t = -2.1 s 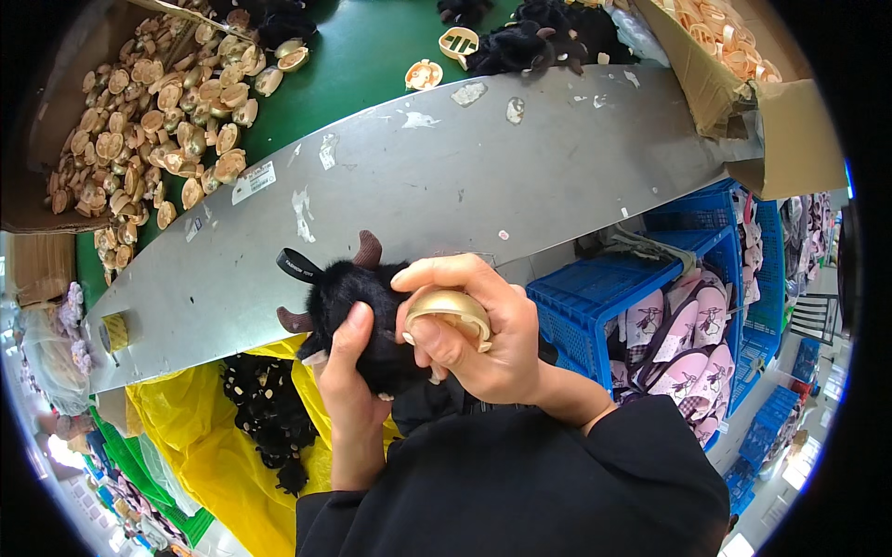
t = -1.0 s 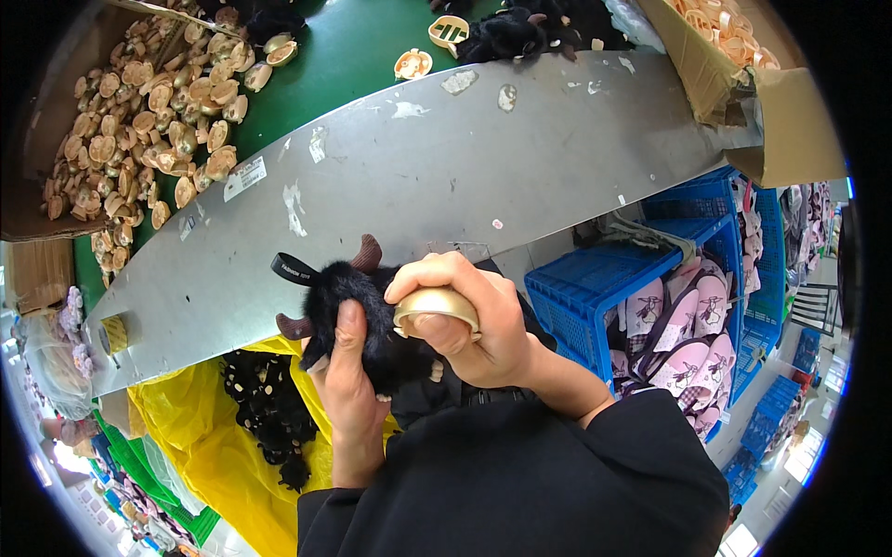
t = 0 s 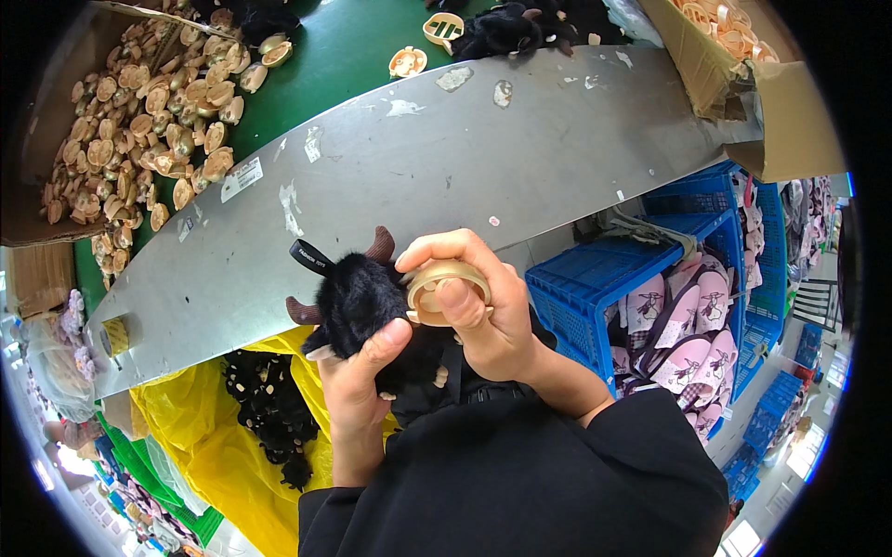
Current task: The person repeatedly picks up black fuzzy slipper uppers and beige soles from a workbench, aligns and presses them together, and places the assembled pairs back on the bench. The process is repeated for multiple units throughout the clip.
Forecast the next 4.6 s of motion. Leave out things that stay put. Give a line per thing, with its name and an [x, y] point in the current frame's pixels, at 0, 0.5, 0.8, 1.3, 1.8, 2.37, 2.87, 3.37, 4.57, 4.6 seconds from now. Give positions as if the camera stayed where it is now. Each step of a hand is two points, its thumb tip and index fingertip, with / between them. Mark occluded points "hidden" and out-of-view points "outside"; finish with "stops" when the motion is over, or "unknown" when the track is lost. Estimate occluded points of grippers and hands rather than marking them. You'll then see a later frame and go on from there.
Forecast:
black horned plush toy: [371, 309] [372, 312] [364, 315] [373, 302] [372, 291] [409, 321] [417, 308] [418, 322] [415, 296] [414, 295]
gold plastic dome shell: [446, 290] [446, 299] [438, 307] [423, 285] [419, 286] [445, 271] [450, 260] [444, 262] [471, 288] [469, 286]
left hand: [400, 328]/[376, 277] [356, 314]/[359, 272] [370, 311]/[355, 269] [394, 298]/[381, 278] [372, 290]/[382, 267] [401, 344]/[409, 276] [420, 320]/[428, 297] [375, 316]/[406, 272] [427, 310]/[413, 276] [424, 309]/[411, 277]
right hand: [447, 296]/[408, 258] [430, 310]/[406, 275] [406, 317]/[408, 282] [397, 272]/[413, 253] [385, 314]/[393, 252] [413, 294]/[415, 267] [419, 275]/[426, 257] [420, 286]/[422, 272] [481, 300]/[453, 259] [472, 302]/[450, 258]

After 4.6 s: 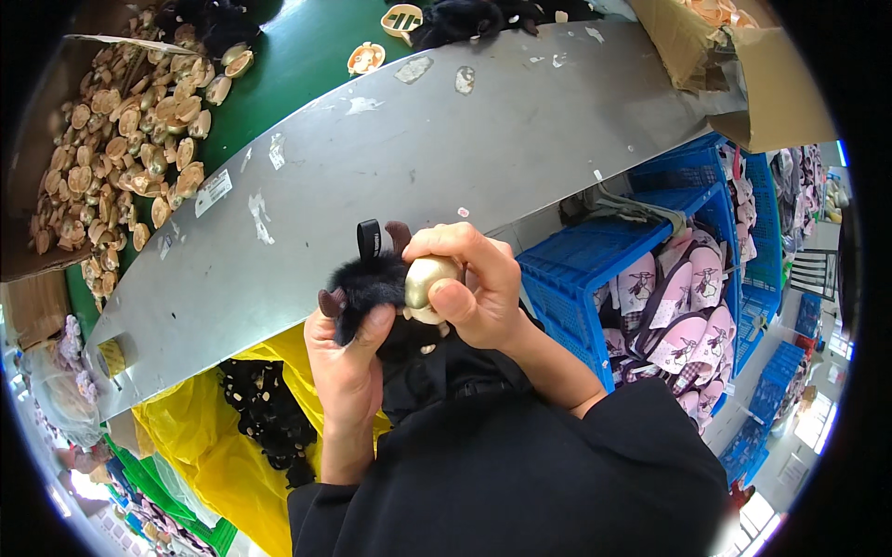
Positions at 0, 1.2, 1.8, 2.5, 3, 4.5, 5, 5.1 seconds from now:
black horned plush toy: [379, 297] [278, 330] [309, 357] [329, 365] [390, 257] [386, 330] [328, 296] [323, 286]
gold plastic dome shell: [432, 284] [297, 314] hidden hidden hidden hidden hidden hidden
left hand: [390, 310]/[375, 278] [295, 333]/[281, 316] [308, 367]/[291, 354] [345, 349]/[319, 372] [353, 336]/[320, 294] [363, 356]/[355, 279] [304, 314]/[273, 275] [310, 312]/[280, 287]
right hand: [434, 302]/[413, 256] [275, 319]/[274, 243] [331, 369]/[326, 340] [336, 377]/[343, 348] [376, 279]/[381, 212] [385, 292]/[407, 361] [402, 34]/[410, 10] [407, 27]/outside

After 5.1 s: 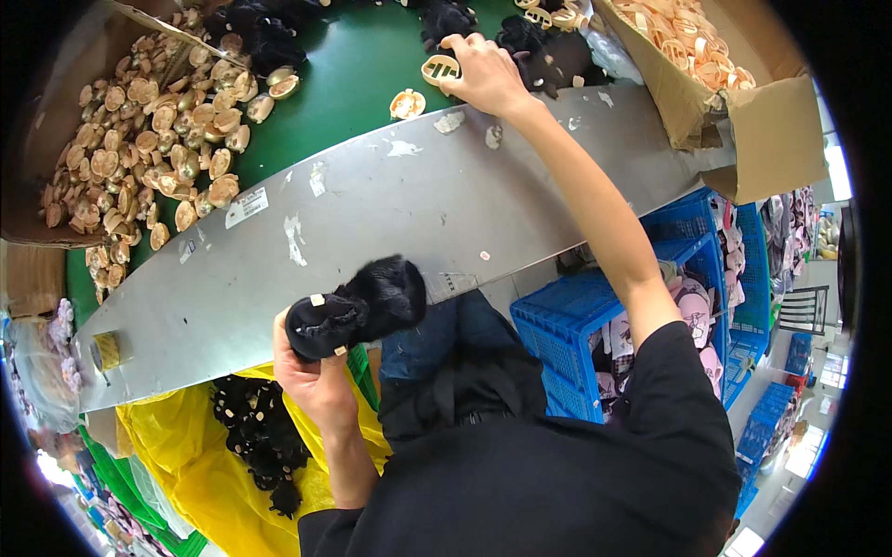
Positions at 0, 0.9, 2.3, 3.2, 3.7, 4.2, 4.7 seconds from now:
black horned plush toy: [357, 309] [373, 320] [398, 317] [388, 316] [386, 327] [386, 336] [398, 315]
beige slotted plastic cover: [440, 71] hidden [442, 328] [436, 301] [422, 302] [414, 305] [432, 316]
left hand: [343, 332]/[314, 306] [354, 344]/[342, 306] [416, 337]/[401, 310] [406, 333]/[395, 314] [415, 332]/[400, 314] [427, 332]/[401, 307] [412, 332]/[389, 296]
right hand: [441, 78]/[446, 45] [406, 185]/[409, 190] [471, 246]/[443, 259] [438, 268]/[421, 270] [410, 283]/[408, 271] [407, 281]/[404, 276] [434, 253]/[429, 288]

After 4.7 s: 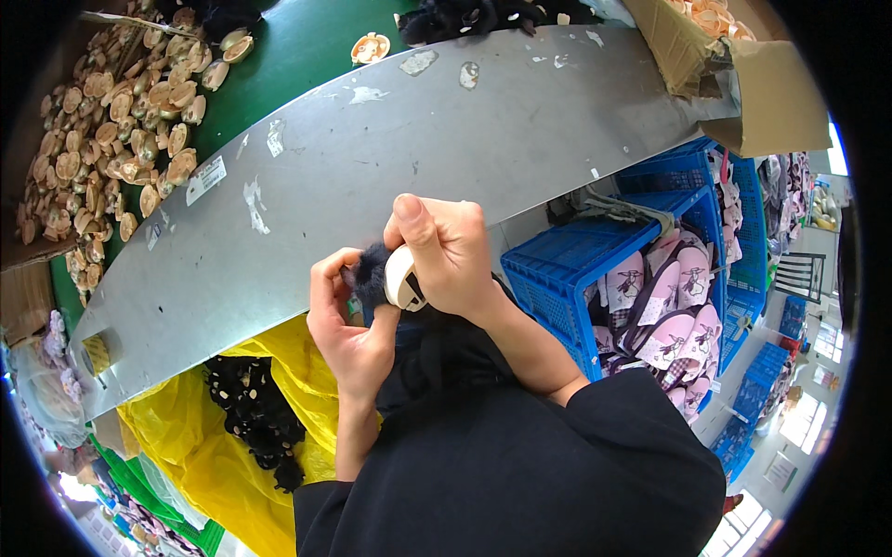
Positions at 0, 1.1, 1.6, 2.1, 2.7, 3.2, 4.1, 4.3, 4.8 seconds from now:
black horned plush toy: [369, 278] [377, 264] [388, 288] [359, 265] [311, 248] [314, 239] [329, 238] [328, 240] [256, 301]
beige slotted plastic cover: [404, 278] [408, 260] [423, 284] [396, 271] [338, 260] [348, 244] [319, 232] [320, 232] hidden
left hand: [388, 295]/[359, 257] [384, 268]/[371, 261] [373, 278]/[380, 278] [353, 267]/[352, 260] [289, 256]/[289, 253] [305, 256]/[296, 255] [302, 240]/[301, 240] [302, 245]/[297, 246] [210, 296]/[218, 289]
right hand: [401, 205]/[403, 246] [417, 192]/[388, 228] [424, 194]/[417, 258] [408, 198]/[400, 240] [331, 270]/[370, 250] [337, 257]/[386, 252] [329, 253]/[331, 201] [335, 240]/[331, 199] [361, 203]/[363, 193]

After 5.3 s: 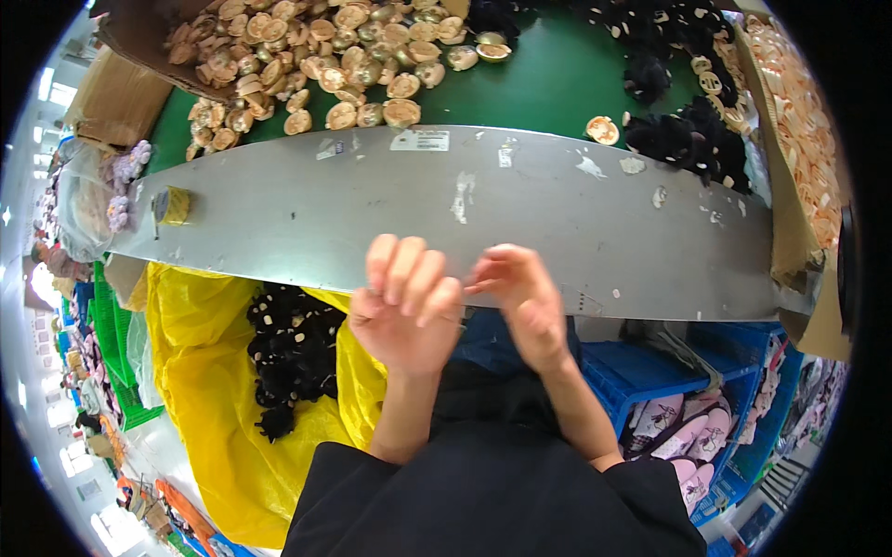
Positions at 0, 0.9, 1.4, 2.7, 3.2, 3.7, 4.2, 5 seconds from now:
gold plastic dome shell: [602, 131] [602, 131] [602, 131] [602, 131] [597, 114] hidden hidden [633, 334]
black horned plush toy: [666, 139] [666, 139] [666, 139] [666, 139] [666, 139] [650, 135] [607, 120] [565, 290]
left hand: [378, 300]/[374, 290] [484, 265]/[481, 258] [488, 264]/[484, 258] [587, 283]/[598, 273] [553, 311]/[559, 316] [565, 371]/[561, 372] [565, 399]/[558, 390] [575, 319]/[565, 287]
right hand: [527, 309]/[488, 254] [483, 303]/[455, 304] [500, 298]/[462, 308] [592, 236]/[574, 227] [597, 106]/[604, 101] [666, 149]/[676, 156] [612, 124]/[618, 121] [648, 308]/[634, 282]

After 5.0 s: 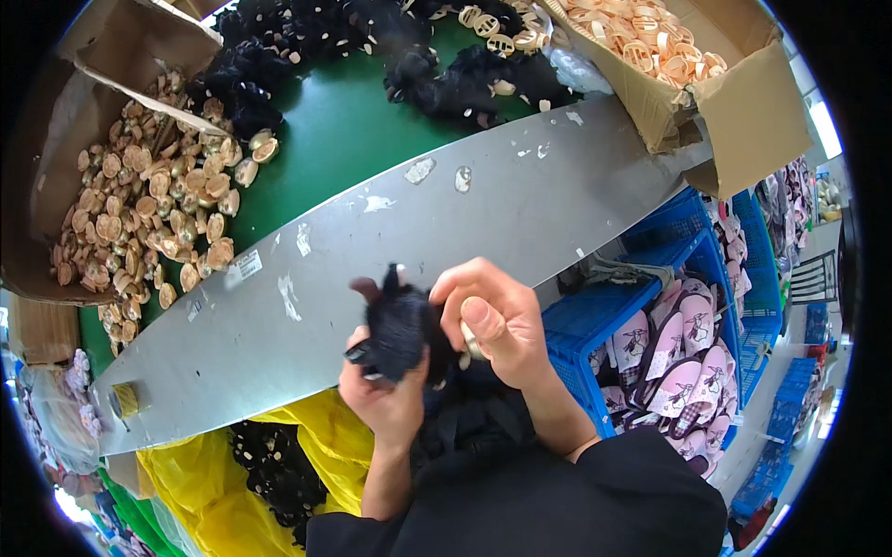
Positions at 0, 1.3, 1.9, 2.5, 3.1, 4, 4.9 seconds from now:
gold plastic dome shell: [474, 338] hidden hidden hidden [447, 389] [418, 345] [408, 354]
black horned plush toy: [399, 331] [400, 377] [399, 393] [388, 376] [347, 360] [359, 374] [357, 375]
left hand: [420, 351]/[390, 333] [354, 370]/[349, 325] [378, 397]/[371, 361] [424, 383]/[405, 352] [336, 350]/[336, 322] [351, 377]/[369, 343] [374, 375]/[361, 352]
right hand: [452, 319]/[437, 297] [405, 354]/[409, 353] [398, 350]/[404, 352] [389, 331]/[406, 348] [433, 338]/[390, 369] [399, 349]/[385, 317] [377, 357]/[386, 331]

